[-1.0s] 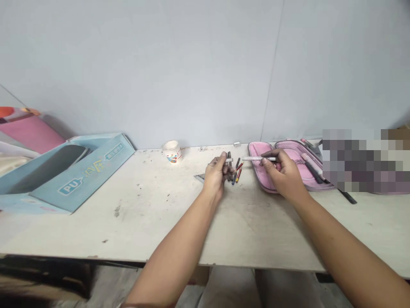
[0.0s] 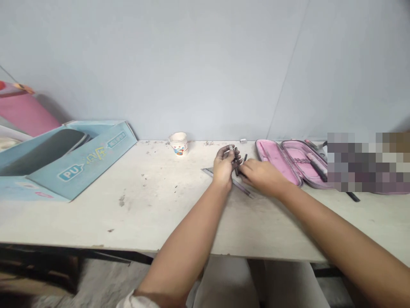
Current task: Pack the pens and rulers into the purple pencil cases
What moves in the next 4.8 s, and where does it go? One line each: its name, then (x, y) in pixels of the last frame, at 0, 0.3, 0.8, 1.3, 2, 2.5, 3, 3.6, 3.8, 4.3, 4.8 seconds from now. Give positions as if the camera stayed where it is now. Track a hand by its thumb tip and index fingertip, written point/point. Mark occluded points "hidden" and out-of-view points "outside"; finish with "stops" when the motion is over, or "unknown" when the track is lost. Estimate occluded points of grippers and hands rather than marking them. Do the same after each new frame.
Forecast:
pale pink pen: (243, 189) (243, 189) (243, 189) (244, 187) (246, 184) (277, 148) (261, 161) (262, 159) (263, 158) (265, 159) (268, 159)
pen nib section: (229, 152) (245, 159) (251, 164) (256, 163) (233, 151) (244, 159) hidden hidden hidden hidden hidden
dark ink cartridge: (245, 159) (269, 151) (263, 157) (262, 157) (233, 140) (253, 154) hidden hidden hidden hidden hidden
left hand: (236, 149)/(234, 147) (249, 161)/(249, 155) (255, 168)/(258, 161) (259, 167)/(264, 159) (237, 151)/(237, 147) (246, 163)/(251, 156) (250, 165)/(253, 158) (250, 165)/(254, 157) (250, 164)/(253, 156) (252, 163)/(253, 154) (256, 158)/(255, 151)
right hand: (244, 174)/(243, 173) (276, 149)/(276, 149) (273, 154)/(274, 154) (269, 157)/(268, 149) (250, 187)/(248, 181) (291, 146)/(285, 145) (269, 155)/(271, 162) (274, 155)/(270, 157) (273, 156)/(268, 155) (275, 153)/(273, 158) (277, 149)/(288, 167)

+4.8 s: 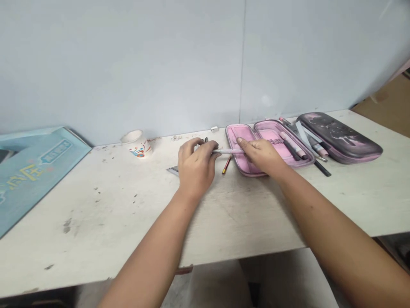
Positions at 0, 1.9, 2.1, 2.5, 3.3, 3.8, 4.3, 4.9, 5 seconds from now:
pale pink pen: (231, 151) (271, 121) (294, 124) (289, 131) (279, 143) stops
dark pencil stub: (217, 148) (217, 148) (217, 148) (217, 148) (215, 141) (272, 136) hidden hidden hidden
red pencil with yellow end: (227, 164) (227, 164) (227, 164) (227, 164) (227, 164) (227, 164) (224, 160) (220, 156) (215, 155)
left hand: (216, 153)/(216, 145) (267, 132)/(272, 137) (290, 145)/(286, 141) (280, 148)/(275, 146) (212, 144)/(209, 144) (272, 150)/(273, 153) (239, 150)/(239, 151) (200, 165)/(204, 164) (199, 163)/(202, 161)
right hand: (239, 139)/(255, 157) (267, 123)/(264, 134) (290, 130)/(290, 133) (287, 142)/(294, 139) (236, 142)/(237, 140) (272, 139)/(272, 142) (278, 145)/(275, 144) (220, 162)/(224, 156) (216, 162)/(218, 154)

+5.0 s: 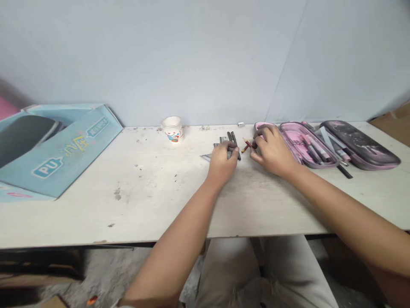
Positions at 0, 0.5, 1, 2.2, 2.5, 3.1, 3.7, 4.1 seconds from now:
red pencil with yellow end: (249, 144) (252, 155) (282, 131) (259, 150) (257, 154) (266, 157) (259, 150) (266, 158)
small white pencil sharpener: (241, 124) (241, 124) (241, 124) (244, 141) (246, 149) (258, 154) (250, 151) (258, 154)
left hand: (237, 149)/(238, 148) (245, 151)/(244, 157) (245, 111)/(241, 120) (247, 136)/(240, 137) (251, 143)/(244, 148) (263, 159)/(265, 154) (261, 148)/(256, 151) (267, 159)/(262, 155)
right hand: (251, 150)/(251, 144) (256, 160)/(254, 156) (286, 136)/(286, 134) (265, 152)/(265, 156) (263, 155)/(262, 157) (269, 158)/(270, 168) (267, 155)/(266, 160) (266, 154)/(270, 166)

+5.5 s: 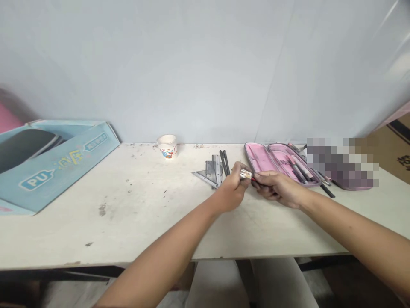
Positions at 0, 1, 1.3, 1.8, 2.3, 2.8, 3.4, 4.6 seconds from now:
red pencil with yellow end: (254, 180) (253, 162) (253, 160) (255, 161) (289, 155) hidden hidden hidden
small white pencil sharpener: (245, 175) (229, 161) (232, 162) (238, 164) (259, 163) (243, 167) (128, 179) (155, 146)
small printed paper cup: (167, 146) (167, 146) (167, 146) (167, 146) (167, 146) (167, 146) (168, 152) (174, 157)
left hand: (253, 178)/(250, 175) (238, 160)/(234, 159) (239, 159)/(237, 160) (245, 163)/(243, 162) (270, 163)/(263, 163) (253, 167)/(247, 167) (133, 178)/(134, 177) (158, 149)/(164, 144)
right hand: (252, 175)/(259, 186) (256, 165)/(256, 175) (253, 166)/(251, 156) (256, 168)/(250, 156) (289, 157)/(288, 157) (280, 160)/(278, 158) (176, 154)/(172, 145) (178, 153)/(178, 148)

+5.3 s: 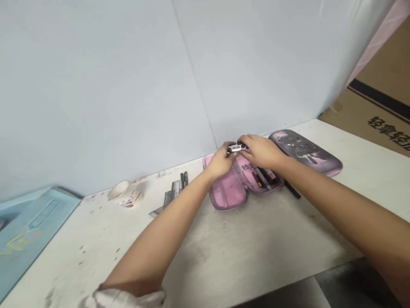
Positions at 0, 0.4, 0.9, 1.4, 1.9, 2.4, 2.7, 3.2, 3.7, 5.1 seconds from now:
short red pencil with yellow end: hidden hidden (201, 186) (230, 176) (259, 177) (259, 182) (259, 185) stops
small white pencil sharpener: (236, 147) (242, 146) (243, 148) (244, 150) stops
black pen: (186, 179) (186, 179) (186, 179) (186, 179) (186, 179) (186, 179) (186, 179) (188, 185) (192, 208) (192, 207)
left hand: (237, 154)/(238, 144) (236, 148)/(239, 145) (200, 190)/(196, 183) (231, 183)/(231, 180) (268, 192)/(261, 180) (209, 207)/(210, 195) (177, 206)/(181, 197) (180, 212)/(184, 202) (182, 218)/(189, 206) (189, 207)/(200, 196)
right hand: (243, 150)/(239, 144) (247, 144)/(245, 142) (211, 170)/(213, 166) (230, 177)/(229, 177) (264, 166)/(268, 163) (254, 179)/(256, 175) (200, 199)/(206, 193) (190, 191)/(196, 183) (195, 212)/(202, 206) (206, 207)/(203, 204)

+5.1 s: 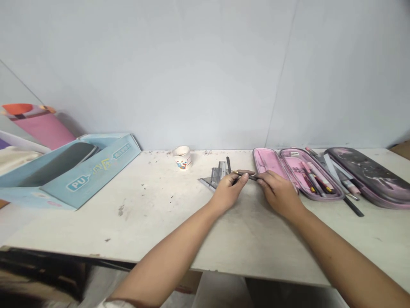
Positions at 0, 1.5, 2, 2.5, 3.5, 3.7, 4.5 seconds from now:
black pen: (249, 176) (251, 178) (262, 173) (308, 162) (310, 174) hidden hidden
black pen: (229, 165) (229, 165) (229, 165) (229, 165) (284, 148) (302, 146) hidden
left hand: (248, 175)/(254, 172) (241, 182)/(244, 180) (252, 177)/(256, 167) (301, 186)/(294, 178) (277, 166)/(279, 170) (295, 171)/(295, 170) (216, 173)/(218, 167)
right hand: (259, 181)/(253, 180) (268, 178)/(258, 176) (268, 176)/(264, 175) (306, 170)/(302, 167) (283, 163)/(276, 166) (301, 159)/(301, 161) (289, 169)/(291, 168)

